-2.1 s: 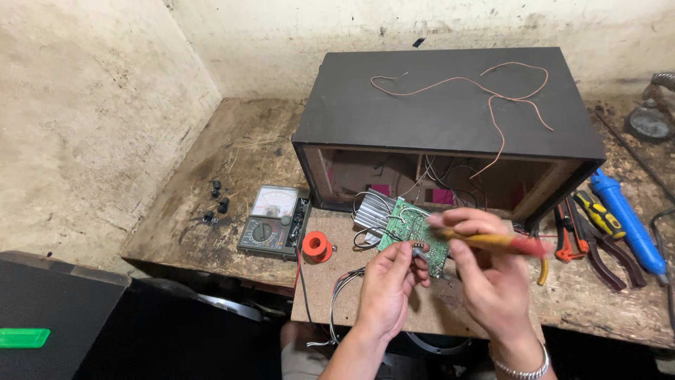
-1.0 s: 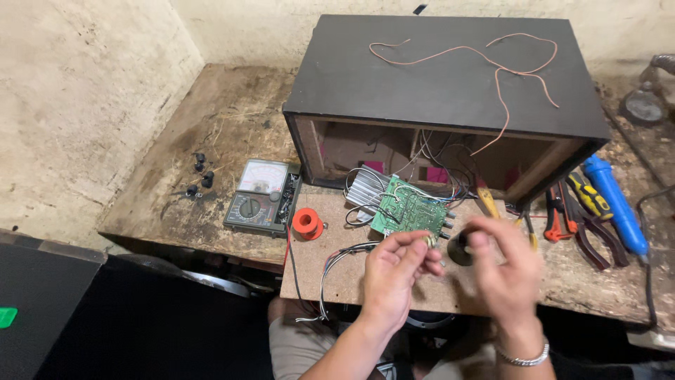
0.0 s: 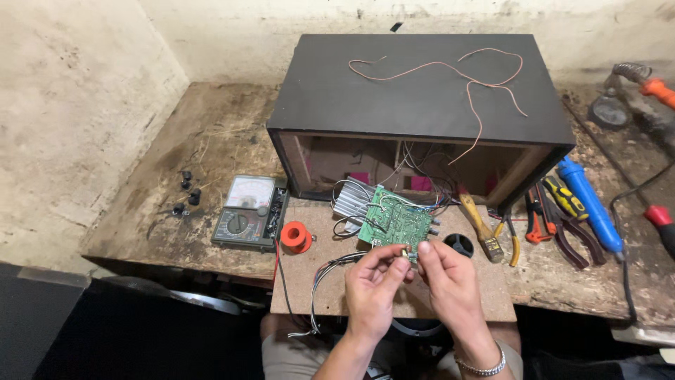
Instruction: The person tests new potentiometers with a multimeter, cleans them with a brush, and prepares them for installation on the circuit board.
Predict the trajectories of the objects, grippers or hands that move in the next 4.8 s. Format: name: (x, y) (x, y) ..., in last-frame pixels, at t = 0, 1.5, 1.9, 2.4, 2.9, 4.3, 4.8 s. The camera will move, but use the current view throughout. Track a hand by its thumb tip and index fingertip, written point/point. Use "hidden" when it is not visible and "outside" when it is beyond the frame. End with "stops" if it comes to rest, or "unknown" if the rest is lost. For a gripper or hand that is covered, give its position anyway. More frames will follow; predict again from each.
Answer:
small metal potentiometer: (411, 255) (400, 247) (401, 258) (398, 256) (397, 254) (380, 244) (384, 248)
orange and black utility knife: (539, 214) (462, 264) (432, 252) (431, 234) (411, 251) (412, 227) (418, 255)
left hand: (405, 262)/(403, 247) (401, 254)/(395, 245) (402, 263)/(398, 251) (400, 258)/(394, 249) (399, 255)/(392, 246) (387, 245)/(382, 237) (372, 245)/(385, 240)
right hand: (420, 247)/(422, 273) (449, 271)/(454, 247) (433, 268)/(431, 248) (430, 262)/(432, 248) (421, 259)/(423, 246) (414, 248)/(416, 236) (397, 261)/(396, 245)

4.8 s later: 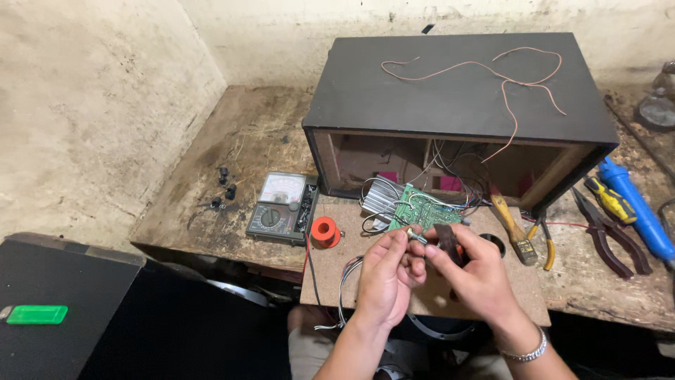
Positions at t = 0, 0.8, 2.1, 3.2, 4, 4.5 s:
small metal potentiometer: (416, 236) (420, 247) (406, 245) (407, 243) (407, 247) (411, 254)
orange and black utility knife: (449, 245) (438, 243) (434, 244) (424, 240) (422, 240) hidden
left hand: (404, 233)/(416, 230) (409, 242)/(420, 255) (411, 247)/(402, 237) (409, 250)/(403, 242) (409, 252)/(402, 243) (413, 258)/(406, 251)
right hand: (428, 250)/(427, 234) (439, 251)/(436, 237) (432, 252)/(431, 239) (425, 251)/(422, 240) (424, 249)/(423, 242) (437, 233)/(445, 237)

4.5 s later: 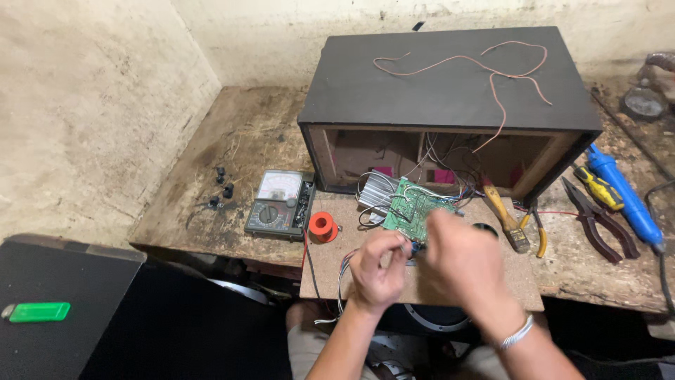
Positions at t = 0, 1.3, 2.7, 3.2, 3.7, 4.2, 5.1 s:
small metal potentiometer: (407, 244) (409, 241) (399, 239) (414, 237) (417, 242) (420, 245) (422, 247)
orange and black utility knife: hidden (425, 224) (412, 230) (437, 215) (431, 234) (441, 241) (437, 239)
left hand: (409, 248)/(402, 242) (407, 244)/(400, 237) (399, 244)/(391, 234) (412, 244)/(407, 236) (415, 246)/(411, 236) (419, 251)/(412, 241) (419, 254)/(415, 246)
right hand: (432, 224)/(440, 228) (427, 235)/(426, 229) (415, 241)/(415, 235) (438, 228)/(437, 221) (432, 239)/(430, 234) (440, 251)/(440, 235) (430, 246)/(431, 238)

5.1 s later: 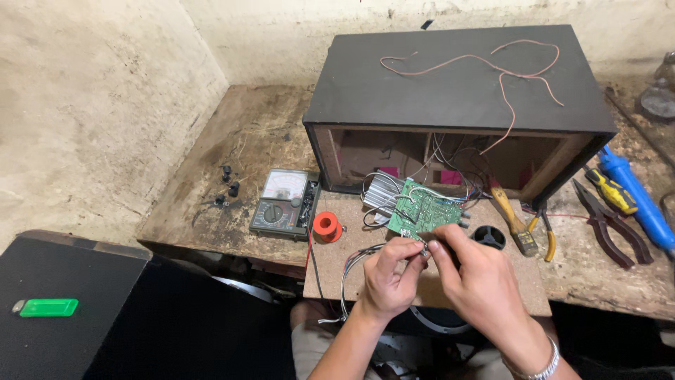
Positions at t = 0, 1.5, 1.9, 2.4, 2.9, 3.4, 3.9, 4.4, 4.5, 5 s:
small metal potentiometer: (424, 249) (420, 245) (417, 245) (421, 251) (421, 244) (417, 249) (417, 252) (397, 244) (406, 246) (419, 272)
orange and black utility knife: (440, 241) (441, 239) (438, 239) (443, 250) (439, 226) (442, 231) (434, 243) (596, 213) (567, 210) (567, 210)
left hand: (421, 256)/(417, 248) (418, 252)/(412, 244) (417, 254)/(410, 245) (419, 257)/(414, 250) (420, 255)/(415, 246) (415, 256)/(411, 248) (416, 259)/(411, 252) (398, 252)/(396, 241) (407, 253)/(402, 240) (422, 282)/(417, 265)
right hand: (432, 248)/(434, 240) (438, 246)/(441, 237) (434, 247)/(438, 238) (441, 246)/(446, 243) (441, 240)/(446, 235) (440, 242)/(446, 237) (432, 251)/(438, 248) (640, 156)/(649, 154) (619, 154)/(654, 141) (436, 275)/(431, 272)

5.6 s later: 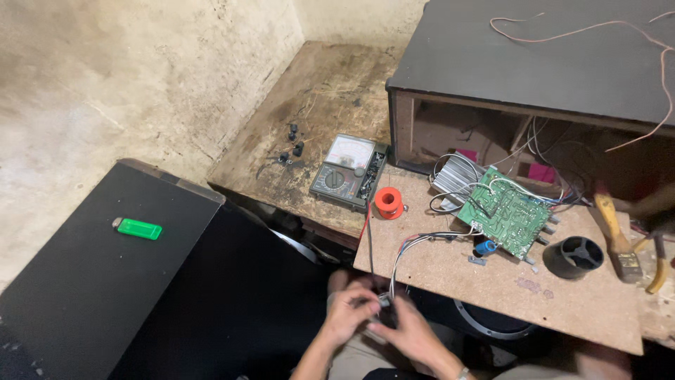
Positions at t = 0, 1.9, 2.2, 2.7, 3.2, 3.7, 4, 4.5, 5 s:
small metal potentiometer: (384, 301) hidden (439, 328) (461, 303) (439, 285) (438, 274) (437, 266) (435, 252) (433, 263)
red multimeter probe: hidden (585, 347) (499, 343) (496, 337) (469, 306) (453, 283) (461, 294) (464, 306) (457, 313)
black multimeter probe: hidden (605, 353) (577, 340) (558, 328) (510, 315) (453, 330) (456, 324) (462, 335) (442, 346)
left hand: (378, 306)/(377, 301) (410, 305)/(411, 304) (432, 328)/(438, 324) (460, 308)/(462, 301) (430, 281)/(435, 282) (425, 259)/(421, 258) (439, 268)/(433, 268) (437, 262)/(437, 248) (434, 272)/(437, 257)
right hand: (371, 325)/(382, 288) (597, 362)/(574, 310) (589, 334)/(592, 283) (583, 310)/(571, 285) (517, 314)/(491, 268) (433, 328)/(435, 303) (426, 325)/(438, 305) (434, 327)/(454, 327) (412, 338)/(432, 331)

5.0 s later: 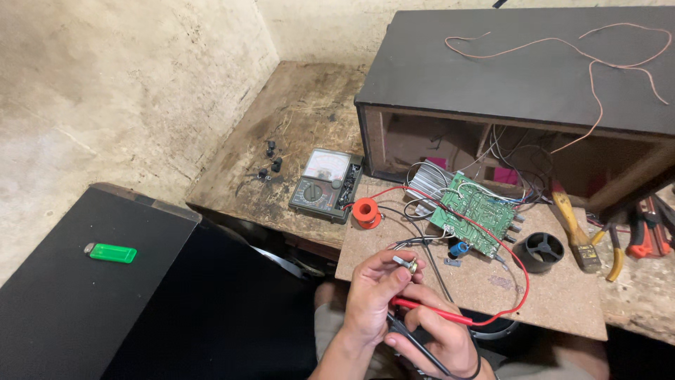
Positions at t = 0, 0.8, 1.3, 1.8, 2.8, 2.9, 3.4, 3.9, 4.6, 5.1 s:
small metal potentiometer: (407, 265) (419, 270) (419, 268) (417, 265) (420, 268) (420, 268) (420, 270) (424, 280) stops
red multimeter probe: (431, 310) (485, 295) (483, 291) (484, 294) (482, 295) (482, 295) (496, 285) (480, 282) (484, 281) (477, 279)
black multimeter probe: (419, 344) (464, 320) (462, 313) (462, 316) (463, 318) (463, 318) (474, 307) (464, 306) (467, 306) (461, 308)
left hand: (409, 273)/(411, 259) (421, 279)/(420, 261) (421, 277)/(419, 258) (420, 273)/(419, 254) (420, 274)/(418, 256) (420, 274)/(419, 255) (417, 272)/(425, 248) (425, 287)/(419, 276) (426, 286)/(420, 277) (419, 281)/(419, 276)
right hand: (390, 339)/(409, 331) (440, 297)/(451, 309) (437, 288)/(449, 304) (439, 297)/(447, 305) (435, 289)/(449, 308) (434, 289)/(448, 307) (448, 288)/(461, 288) (435, 284)/(441, 278) (436, 284)/(441, 276) (434, 280)/(435, 278)

